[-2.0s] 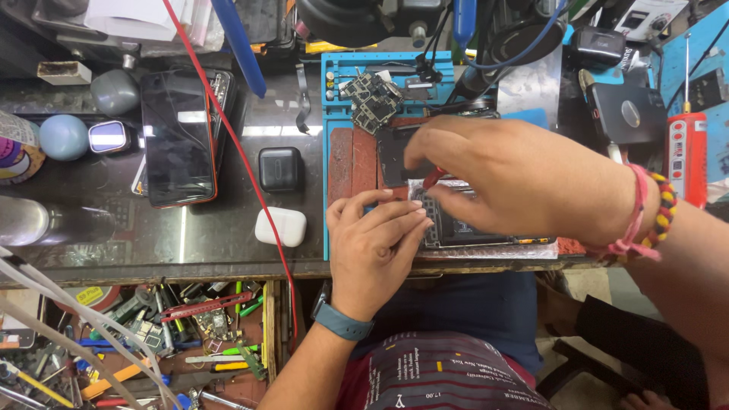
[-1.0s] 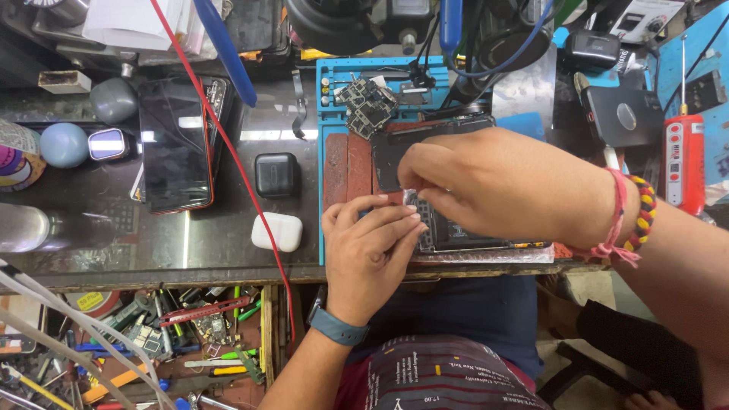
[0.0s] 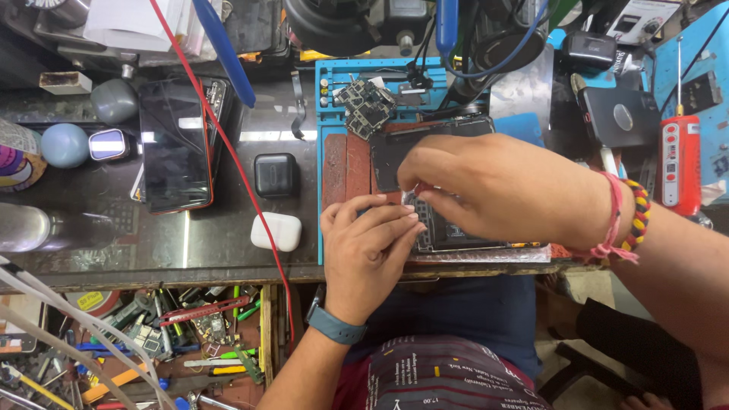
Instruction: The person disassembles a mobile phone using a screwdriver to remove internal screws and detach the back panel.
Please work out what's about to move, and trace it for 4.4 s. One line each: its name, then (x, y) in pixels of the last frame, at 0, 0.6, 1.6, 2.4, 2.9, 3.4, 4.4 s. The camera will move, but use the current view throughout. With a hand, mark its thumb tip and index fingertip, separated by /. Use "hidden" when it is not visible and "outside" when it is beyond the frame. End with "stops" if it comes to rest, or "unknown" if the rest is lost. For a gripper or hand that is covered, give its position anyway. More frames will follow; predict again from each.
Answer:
red precision screwdriver: (421, 188) (443, 216) (450, 181) (442, 178) (450, 177) (451, 175) (445, 172)
left hand: (419, 229)/(415, 220) (422, 233)/(412, 223) (435, 243)/(414, 212) stops
right hand: (422, 205)/(408, 182) (442, 238)/(441, 212) (452, 196)/(457, 176) (431, 195)/(433, 162) (437, 195)/(425, 174) (438, 194)/(446, 174) (447, 192)/(438, 176)

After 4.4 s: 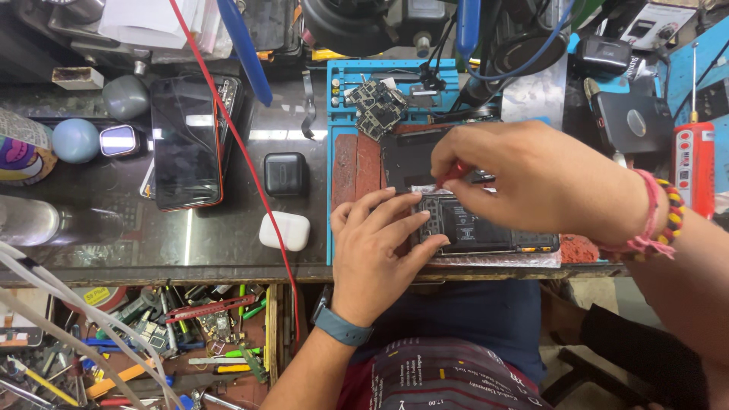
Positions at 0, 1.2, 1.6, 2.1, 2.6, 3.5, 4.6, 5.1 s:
red precision screwdriver: (458, 171) (460, 186) (461, 195) (460, 200) (461, 206) (469, 240) (439, 244) (432, 246)
left hand: (443, 243)/(424, 215) (408, 216)/(402, 203) (408, 217)/(403, 205) (410, 219)/(405, 207) (418, 225)/(411, 207) (442, 267)/(427, 206) (437, 263)/(425, 205) (435, 261)/(426, 209)
right hand: (459, 191)/(450, 175) (450, 198)/(469, 174) (449, 211)/(462, 189) (447, 216)/(463, 197) (452, 224)/(460, 210) (471, 256)/(473, 241) (439, 267)/(446, 241) (432, 272)/(420, 227)

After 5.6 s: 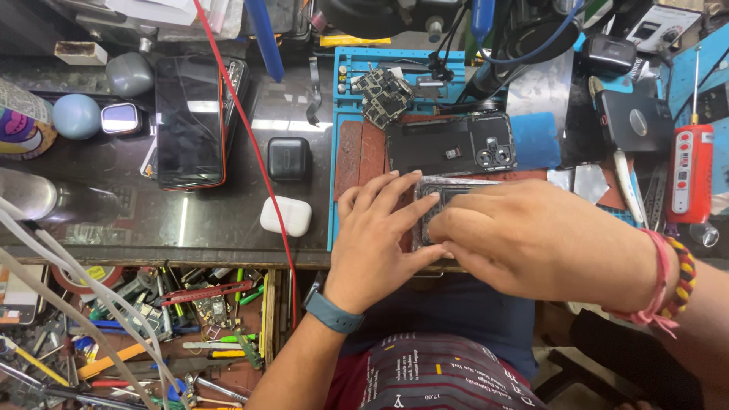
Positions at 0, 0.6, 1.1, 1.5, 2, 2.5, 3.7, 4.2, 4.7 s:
red precision screwdriver: (443, 231) (445, 230) (452, 118) (440, 125) (455, 136) (476, 181) (492, 211) (497, 237) (495, 231)
left hand: (447, 252)/(433, 196) (440, 254)/(433, 196) (438, 257)/(432, 242) (438, 259)/(428, 250) (417, 216)/(410, 202) (411, 213)/(405, 198) (423, 224)/(415, 190) (434, 230)/(423, 189) (434, 238)/(440, 213)
right hand: (452, 262)/(444, 234) (444, 250)/(446, 227) (436, 123)/(453, 96) (423, 133)/(433, 112) (443, 138)/(459, 116) (467, 185)/(486, 160) (473, 221)/(497, 196) (481, 253)/(495, 236) (486, 247)/(499, 220)

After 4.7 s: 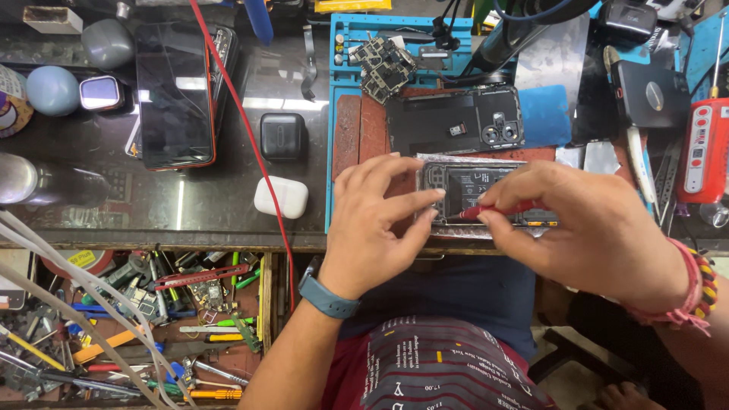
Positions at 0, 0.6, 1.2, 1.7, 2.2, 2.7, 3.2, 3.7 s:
red precision screwdriver: (494, 210) (488, 211) (481, 216) (477, 220) (474, 223) (473, 225) (470, 226) (474, 214)
left hand: (430, 218)/(437, 191) (437, 229)/(439, 215) (435, 234)/(436, 204) (436, 235)/(437, 207) (436, 237)/(437, 209) (436, 236)/(438, 222) (434, 236)/(438, 224) (437, 233)/(436, 199)
right hand: (485, 227)/(499, 198) (484, 225)/(510, 209) (491, 237)/(506, 221) (489, 243)/(497, 226) (485, 245)/(490, 223) (485, 249)/(502, 233) (485, 248)/(502, 236) (499, 241)/(515, 225)

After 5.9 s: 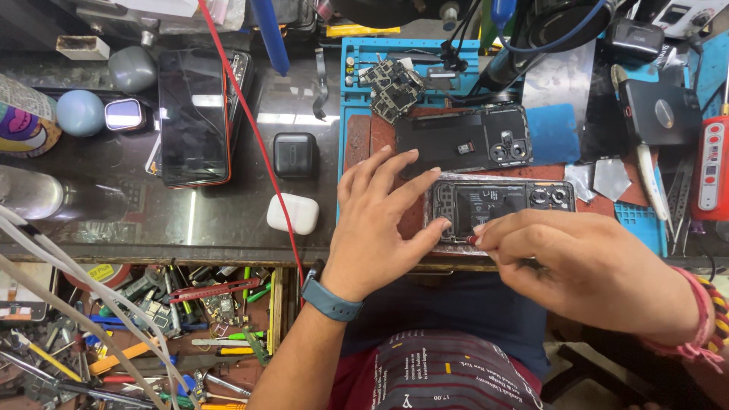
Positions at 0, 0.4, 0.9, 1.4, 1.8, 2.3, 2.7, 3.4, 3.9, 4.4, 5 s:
right hand: (501, 273)/(511, 253) (503, 271)/(515, 256) (489, 263)/(510, 251) (489, 264)/(509, 250) (487, 262)/(508, 247) (492, 265)/(509, 245) (506, 271)/(517, 250) (501, 276)/(502, 252) (484, 268)/(497, 237) (490, 271)/(486, 234) (481, 272)/(486, 244)

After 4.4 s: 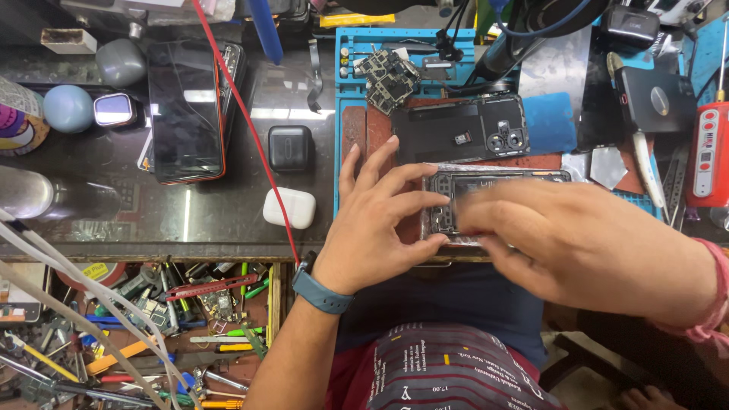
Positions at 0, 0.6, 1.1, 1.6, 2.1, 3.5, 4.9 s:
red precision screwdriver: (474, 232) (469, 233) (470, 231) (471, 231) (519, 131) (501, 184) (623, 182)
left hand: (440, 243)/(442, 206) (438, 244)/(440, 211) (438, 243)/(439, 212) (438, 244)/(439, 213) (439, 245)/(441, 212) (428, 206)/(430, 196) (454, 241)/(450, 193)
right hand: (489, 261)/(485, 225) (480, 263)/(485, 235) (482, 265)/(483, 235) (490, 258)/(486, 235) (507, 140)/(529, 116) (489, 200)/(517, 177) (611, 192)/(634, 173)

